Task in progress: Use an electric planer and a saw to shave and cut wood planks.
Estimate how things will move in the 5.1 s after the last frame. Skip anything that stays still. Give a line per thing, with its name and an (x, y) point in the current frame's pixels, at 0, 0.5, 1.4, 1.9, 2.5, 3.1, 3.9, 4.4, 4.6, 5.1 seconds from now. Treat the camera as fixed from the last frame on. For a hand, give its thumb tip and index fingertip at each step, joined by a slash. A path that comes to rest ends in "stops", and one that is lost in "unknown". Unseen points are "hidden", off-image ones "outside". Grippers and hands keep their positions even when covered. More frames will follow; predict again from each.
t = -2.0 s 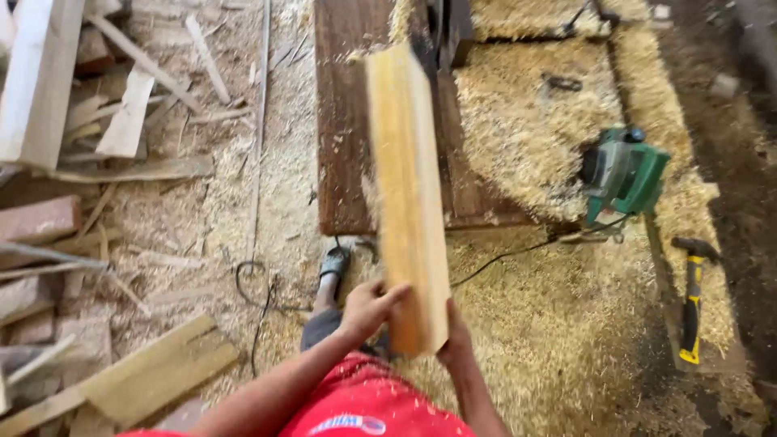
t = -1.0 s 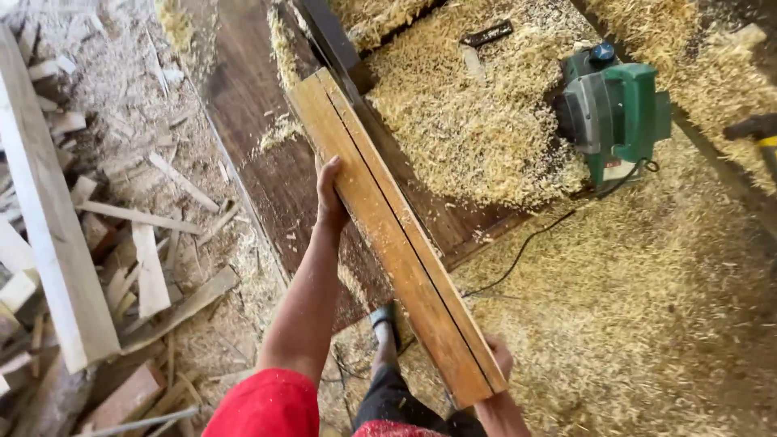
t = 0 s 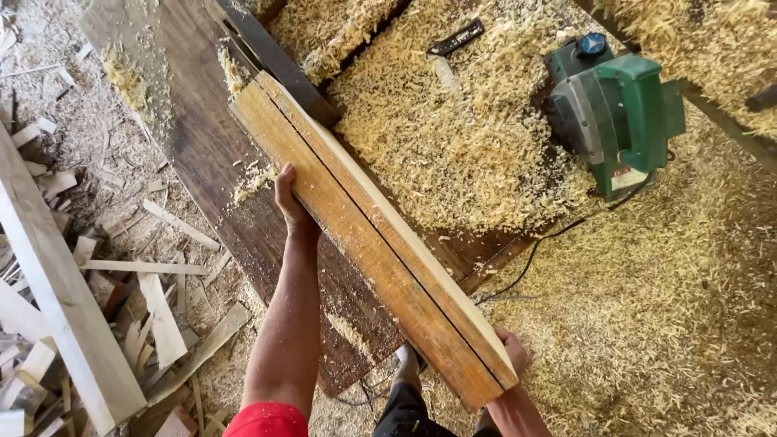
thick wooden plank: (374, 239) (368, 221) (307, 151) (304, 153) (302, 145) (290, 125) (306, 114) (282, 110) (269, 99) (268, 94)
left hand: (290, 167)/(296, 174) (286, 162)/(292, 171) (374, 218)/(333, 206) (354, 220)/(314, 199) (345, 201)/(310, 185) (330, 178)/(302, 164) (336, 176)/(337, 161) (331, 174)/(332, 161) (321, 164)/(331, 150) (312, 145)/(330, 137)
right hand: (498, 331)/(485, 329) (534, 310)/(463, 308) (413, 217)/(413, 195) (406, 215)/(407, 196) (393, 199)/(395, 183) (373, 175)/(376, 160) (325, 133)/(325, 94) (313, 134)/(296, 78) (303, 129)/(291, 73) (290, 125)/(278, 73)

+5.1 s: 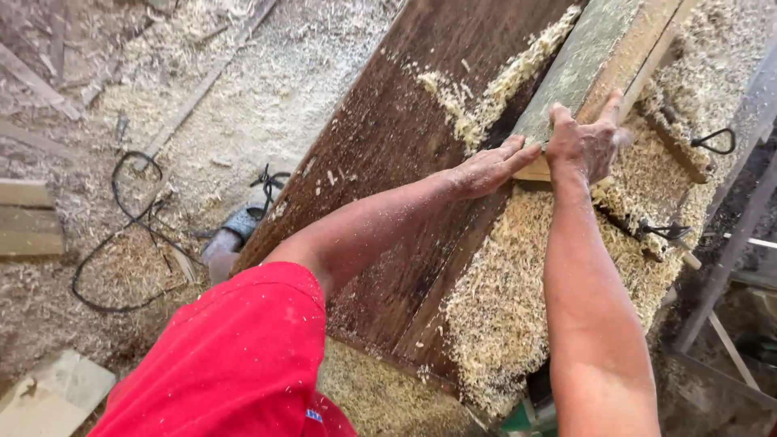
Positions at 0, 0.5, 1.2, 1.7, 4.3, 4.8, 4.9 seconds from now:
thick wooden plank: (601, 75) (605, 50) outside (605, 15) (398, 255) (427, 290) (421, 297)
left hand: (535, 154)/(520, 138) (543, 133)/(543, 119) (420, 115)/(403, 68) (425, 95)/(417, 56) unknown
right hand: (557, 113)/(628, 92) (571, 87)/(638, 67) (640, 24)/(671, 28) (512, 92)/(580, 100) (338, 358)/(323, 340) (391, 404)/(378, 377) (379, 401)/(373, 378)

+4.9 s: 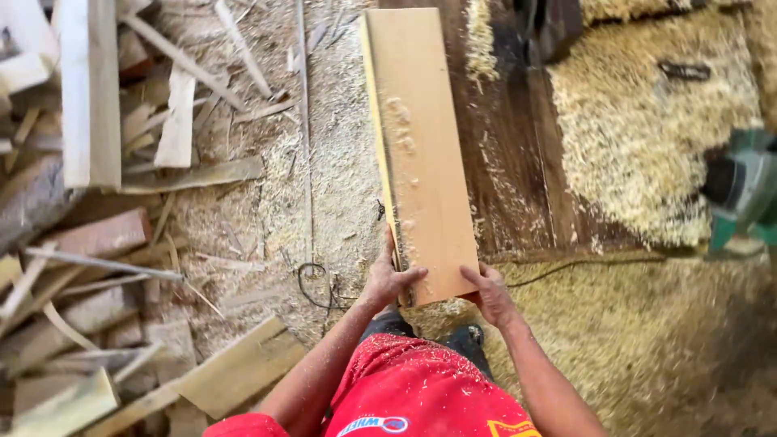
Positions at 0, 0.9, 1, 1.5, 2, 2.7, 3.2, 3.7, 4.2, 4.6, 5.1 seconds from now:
thick wooden plank: (420, 155) (384, 139) (387, 147) (427, 140) (440, 178) (435, 170) (426, 163) (441, 181) (447, 197) (441, 172) (436, 169)
green electric planer: (743, 188) (685, 157) (692, 162) (631, 265) (493, 324) (440, 186) (380, 49) (525, 335) (506, 315) (483, 271) (442, 180)
left hand: (423, 268)/(383, 222) (401, 245)/(375, 239) (405, 244)/(385, 246) (398, 202)/(413, 215) (396, 191)/(400, 186) (418, 230)/(423, 219) (410, 215)/(414, 209) (409, 195)/(408, 189) (414, 207)/(410, 199) (408, 207)/(412, 201) (420, 223)/(417, 211)
right hand: (468, 264)/(460, 260) (686, 168)/(725, 170) (688, 160)/(701, 164) (680, 265)/(640, 262) (521, 344)/(499, 339) (442, 155)/(431, 172) outside/(363, 25) (554, 331)/(526, 332) (547, 329)/(521, 329) (518, 269)/(496, 276) (464, 148)/(448, 167)

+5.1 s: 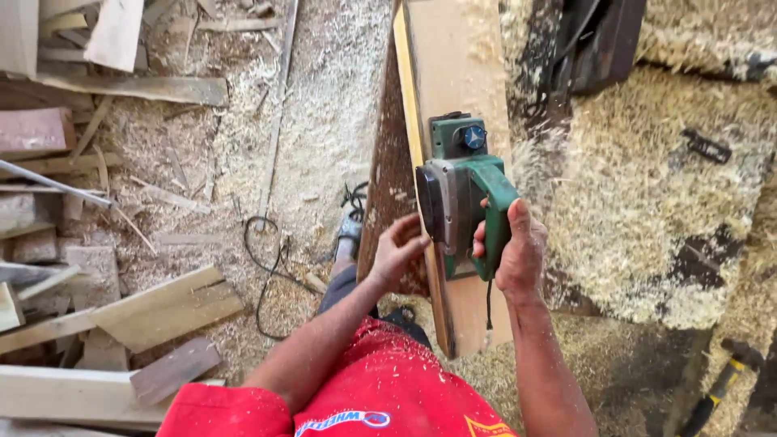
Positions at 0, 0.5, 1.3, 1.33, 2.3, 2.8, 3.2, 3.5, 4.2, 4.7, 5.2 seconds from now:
thick wooden plank: (459, 176) (473, 217) (453, 226) (451, 223) (449, 172) (463, 206) (463, 200) (462, 159) (473, 157) (476, 172) (483, 197)
green electric planer: (464, 194) (454, 55) (499, 405) (498, 400) (501, 281) (488, 99) (493, 24) (525, 304) (536, 318) (547, 180) outside
left hand: (424, 239)/(422, 215) (453, 277)/(434, 232) (435, 155)/(401, 127) (436, 156)/(401, 128) (420, 152)/(408, 129) (422, 168)/(415, 147) (424, 160)/(415, 141) (465, 153)/(416, 116) (479, 158)/(421, 105) (470, 156)/(424, 117) (467, 172)/(424, 132)
right hand: (524, 205)/(487, 205) (516, 12)/(478, 41) outside/(507, 436) outside/(505, 433) (549, 308)/(510, 296) (540, 79)/(508, 112) outside/(507, 13) (576, 323)/(539, 316) (576, 354)/(538, 355) (589, 180)/(557, 203) outside

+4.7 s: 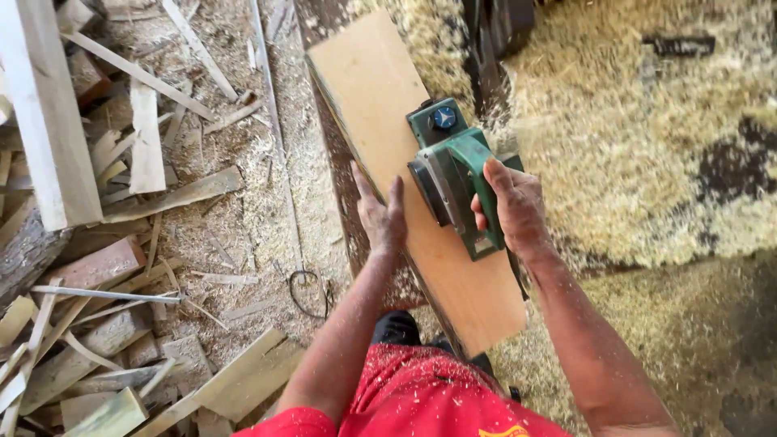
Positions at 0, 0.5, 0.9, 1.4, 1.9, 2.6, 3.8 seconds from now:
thick wooden plank: (413, 188) (431, 207) (432, 194) (414, 144) (454, 222) (465, 224) (400, 187)
green electric planer: (459, 176) (362, 18) (520, 243) (629, 385) (616, 422) (606, 382) (628, 336)
left hand: (398, 178)/(347, 163) (407, 190)/(358, 172) (415, 173)/(365, 158) (457, 221)/(404, 200) (486, 280)/(423, 249) (510, 275)/(435, 237) (409, 265)/(374, 246)
right hand: (492, 162)/(483, 192) outside/(380, 10) (574, 217)/(550, 243) (675, 385)/(646, 392) (666, 430)/(634, 427) (655, 384)/(630, 391) (654, 335)/(659, 331)

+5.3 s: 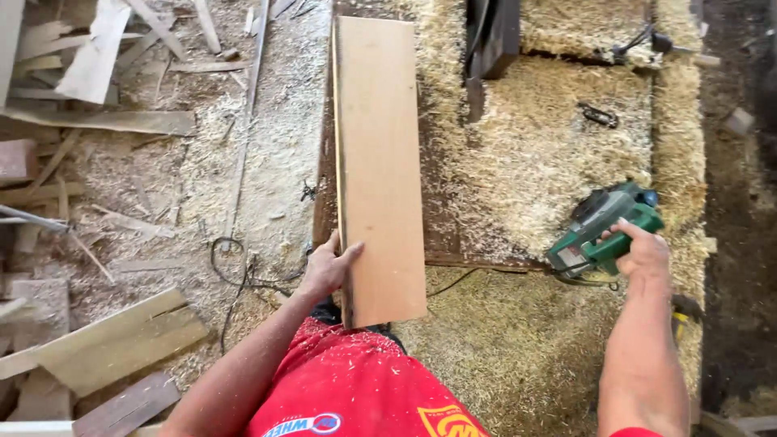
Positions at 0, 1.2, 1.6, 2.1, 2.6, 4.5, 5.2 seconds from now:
thick wooden plank: (380, 170) (397, 178) (404, 174) (458, 282) (446, 274) (461, 214) (483, 170)
green electric planer: (605, 228) (621, 230) stops
left hand: (359, 247)/(342, 233) (375, 261)/(349, 248) (382, 249)/(359, 239) (419, 191)/(379, 175) (452, 176)/(416, 161) (453, 102)/(456, 99) (502, 106)/(452, 82)
right hand: (622, 220)/(623, 220) (514, 323)/(520, 328) (435, 294)/(415, 283) (502, 382)/(481, 363) unknown

